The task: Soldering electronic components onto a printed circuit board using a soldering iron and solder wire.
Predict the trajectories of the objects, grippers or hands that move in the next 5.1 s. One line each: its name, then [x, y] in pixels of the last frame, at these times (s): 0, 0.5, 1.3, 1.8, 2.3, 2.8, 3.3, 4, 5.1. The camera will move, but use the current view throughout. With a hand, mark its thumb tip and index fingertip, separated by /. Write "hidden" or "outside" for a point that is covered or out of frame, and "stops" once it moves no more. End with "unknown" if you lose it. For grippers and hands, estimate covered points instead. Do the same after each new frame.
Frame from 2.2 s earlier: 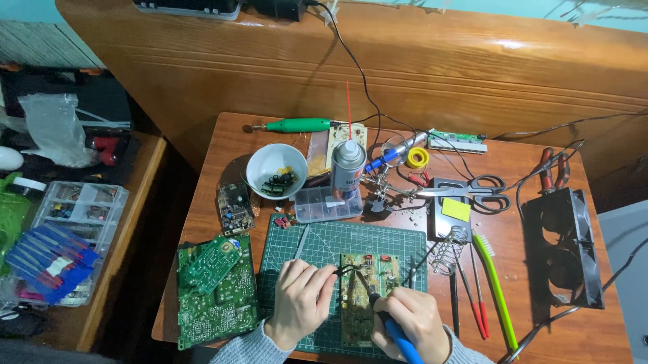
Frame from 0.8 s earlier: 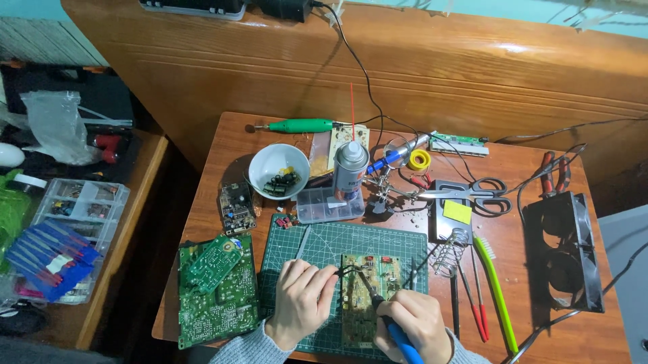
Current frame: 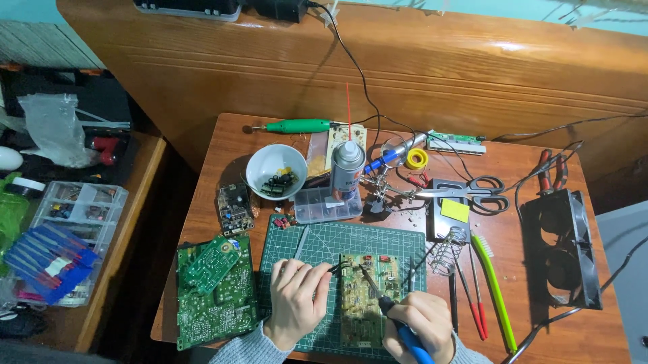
blue-handled soldering iron: [402, 329] [392, 326] [390, 325] [390, 325] [389, 325] [391, 326] [419, 329] [437, 328] [443, 328]
left hand: [329, 273]/[330, 268] [334, 277]/[333, 273] [335, 278]/[334, 272] [335, 278]/[334, 272] [336, 278]/[335, 272] [336, 278]/[335, 272] [328, 280]/[332, 276] [394, 344]/[367, 323] [350, 343]/[353, 346]
right hand: [389, 315]/[390, 319] [378, 317]/[381, 319] [382, 315]/[376, 314] [380, 317]/[377, 318] [378, 315]/[376, 316] [380, 315]/[378, 315] [408, 319]/[407, 320] [422, 326]/[420, 310] [428, 311]/[425, 309]

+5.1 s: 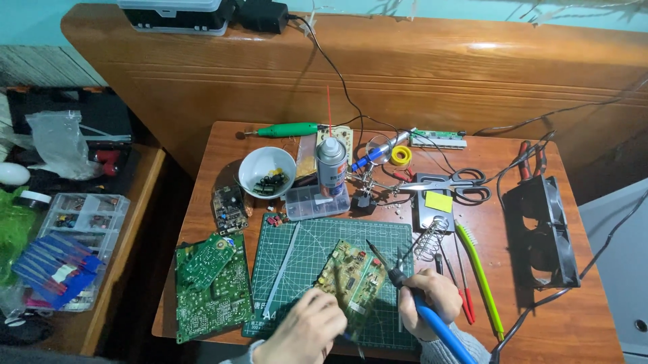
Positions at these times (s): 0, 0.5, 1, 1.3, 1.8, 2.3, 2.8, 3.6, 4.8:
blue-handled soldering iron: [420, 304] [416, 301] [420, 299] [417, 298] [423, 309] [405, 334] [405, 338] [400, 340] [409, 344]
tan and green circuit board: [346, 286] [344, 284] [326, 266] stops
black curved tweezers: hidden hidden hidden [353, 289] [332, 295] [331, 293] [332, 296] [331, 296] [319, 279]
thin metal ruler: [282, 269] [282, 269] [282, 269] [282, 265] [273, 254] stops
left hand: [339, 329]/[342, 332] [363, 321]/[359, 298] [312, 293]/[331, 297] [368, 295]/[342, 281] [332, 305]/[326, 299] [332, 300]/[327, 297] [340, 300]/[327, 295] [339, 299]/[325, 296] [343, 298]/[315, 284]
right hand: [405, 289]/[405, 289] [401, 283]/[402, 281] [402, 280]/[403, 280] [401, 277]/[400, 278] [410, 288]/[402, 289] [391, 315]/[400, 317] [395, 315]/[399, 329] [389, 317]/[392, 328] [400, 317]/[401, 332]

